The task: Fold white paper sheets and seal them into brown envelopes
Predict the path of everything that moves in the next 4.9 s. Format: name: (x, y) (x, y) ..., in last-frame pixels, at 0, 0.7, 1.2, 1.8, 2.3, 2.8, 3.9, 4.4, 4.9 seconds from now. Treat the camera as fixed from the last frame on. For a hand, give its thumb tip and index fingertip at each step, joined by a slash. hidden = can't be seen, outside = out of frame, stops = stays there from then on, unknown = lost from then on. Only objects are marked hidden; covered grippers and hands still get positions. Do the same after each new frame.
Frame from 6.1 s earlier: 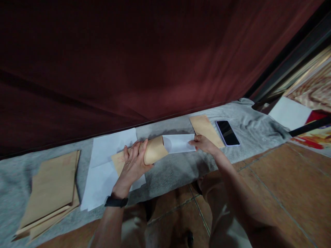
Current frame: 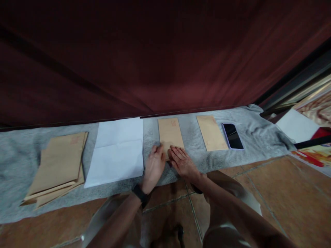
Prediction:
left hand: (163, 154)/(166, 146) (177, 169)/(172, 151) (170, 168)/(170, 154) (176, 171)/(175, 157) (177, 172)/(175, 157) (178, 173)/(174, 157) (173, 169)/(174, 157) (168, 165)/(174, 159) (165, 161)/(169, 163)
right hand: (172, 162)/(168, 151) (178, 164)/(173, 152) (182, 165)/(178, 152) (172, 160)/(168, 149) (168, 143)/(166, 134) (164, 148)/(159, 140) (175, 165)/(170, 152) (181, 159)/(178, 157) (182, 156)/(181, 157)

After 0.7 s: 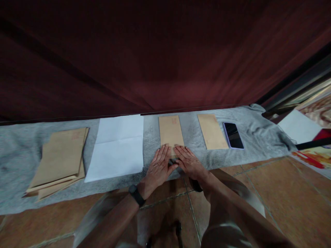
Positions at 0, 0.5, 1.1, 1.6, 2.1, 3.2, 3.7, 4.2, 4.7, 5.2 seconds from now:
left hand: (176, 166)/(172, 149) (169, 165)/(170, 151) (176, 169)/(175, 155) (177, 169)/(175, 154) (177, 170)/(174, 155) (172, 166)/(174, 154) (167, 162)/(173, 157) (165, 158)/(168, 160) (165, 156)/(168, 158) (165, 155)/(168, 157)
right hand: (177, 162)/(173, 149) (181, 162)/(177, 150) (172, 157)/(168, 146) (168, 140)/(166, 132) (165, 145)/(160, 138) (174, 163)/(170, 150) (180, 157)/(177, 154) (182, 154)/(180, 155) (182, 153)/(181, 154) (182, 152)/(181, 153)

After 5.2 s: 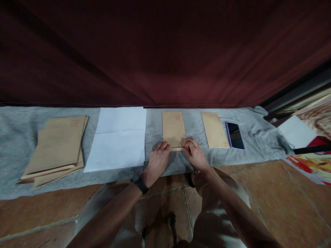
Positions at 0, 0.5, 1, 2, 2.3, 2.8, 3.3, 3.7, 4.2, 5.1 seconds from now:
brown envelope: (174, 130) (174, 130) (174, 131) (174, 130) (175, 129) (175, 131) (175, 130) (175, 130) (175, 129) (183, 127)
left hand: (167, 150)/(170, 152) (169, 153)/(173, 149) (172, 156)/(178, 150) (172, 158)/(178, 150) (171, 159)/(176, 152) (169, 159)/(170, 150) (167, 151)/(167, 149) (167, 147)/(164, 144) (174, 147)/(171, 145) (187, 151)/(184, 150)
right hand: (184, 148)/(184, 149) (185, 148)/(184, 149) (184, 148)/(184, 148) (187, 146)/(184, 146) (175, 158)/(173, 145) (178, 162)/(181, 146) (178, 160)/(183, 146) (177, 159)/(181, 144) (178, 155)/(183, 140) (192, 139)/(186, 141)

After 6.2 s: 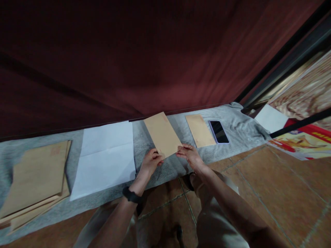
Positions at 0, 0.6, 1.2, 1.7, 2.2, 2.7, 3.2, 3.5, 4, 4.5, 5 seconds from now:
left hand: (166, 156)/(162, 153) (162, 158)/(163, 145) (162, 160)/(167, 151) (163, 159)/(167, 157) (161, 159)/(165, 156) (162, 158)/(165, 155) (168, 158)/(171, 157) (169, 157)/(172, 154) (168, 157)/(174, 149) (157, 155)/(160, 141) (171, 153)/(170, 149)
right hand: (177, 147)/(179, 149) (175, 151)/(178, 150) (176, 152)/(177, 152) (176, 153)/(177, 152) (177, 151)/(179, 151) (178, 150)/(179, 150) (176, 151)/(178, 152) (176, 150)/(177, 150) (175, 150)/(174, 150) (182, 146)/(180, 145) (185, 146)/(182, 144)

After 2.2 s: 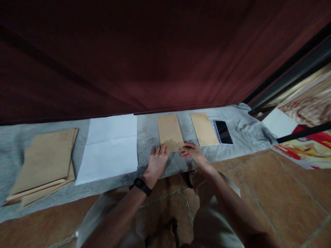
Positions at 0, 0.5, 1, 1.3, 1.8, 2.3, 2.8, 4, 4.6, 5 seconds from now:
brown envelope: (170, 133) (170, 132) (169, 132) (169, 131) (167, 132) (171, 131) (172, 130) (203, 126) stops
left hand: (163, 154)/(167, 152) (164, 153)/(167, 151) (170, 154)/(173, 153) (171, 153)/(174, 151) (170, 153)/(177, 145) (159, 150)/(163, 136) (173, 149)/(172, 145) (200, 144)/(199, 137) (198, 142)/(196, 134) (198, 142)/(195, 133)
right hand: (180, 148)/(182, 148) (180, 147)/(181, 147) (179, 147)/(180, 149) (179, 146)/(180, 147) (178, 146)/(177, 146) (184, 144)/(183, 142) (188, 144)/(185, 141) (218, 142)/(216, 139) (216, 142)/(216, 142) (215, 143)/(216, 141)

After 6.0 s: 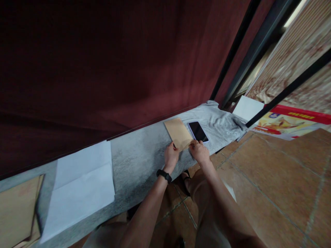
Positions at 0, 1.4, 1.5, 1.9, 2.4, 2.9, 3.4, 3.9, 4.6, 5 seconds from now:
creased white paper sheet: (82, 186) (83, 183) (84, 182) (87, 185) (86, 187) (120, 184) (127, 181) (116, 149) (140, 154) (139, 157)
left hand: (178, 149)/(179, 147) (111, 202)/(102, 187) (111, 202)/(100, 190) (110, 205)/(104, 191) (95, 200)/(92, 191) (91, 181)/(85, 180) (91, 175)/(92, 174) (65, 162)/(71, 161) (114, 180)/(122, 173) (122, 181)/(129, 172)
right hand: (191, 146)/(193, 144) (144, 170)/(140, 170) (134, 177)/(130, 179) (119, 187)/(115, 190) (118, 190)/(120, 193) (142, 165)/(143, 164) (130, 163)/(135, 159) (130, 140)/(133, 139) (157, 148)/(150, 146) (155, 155)/(148, 153)

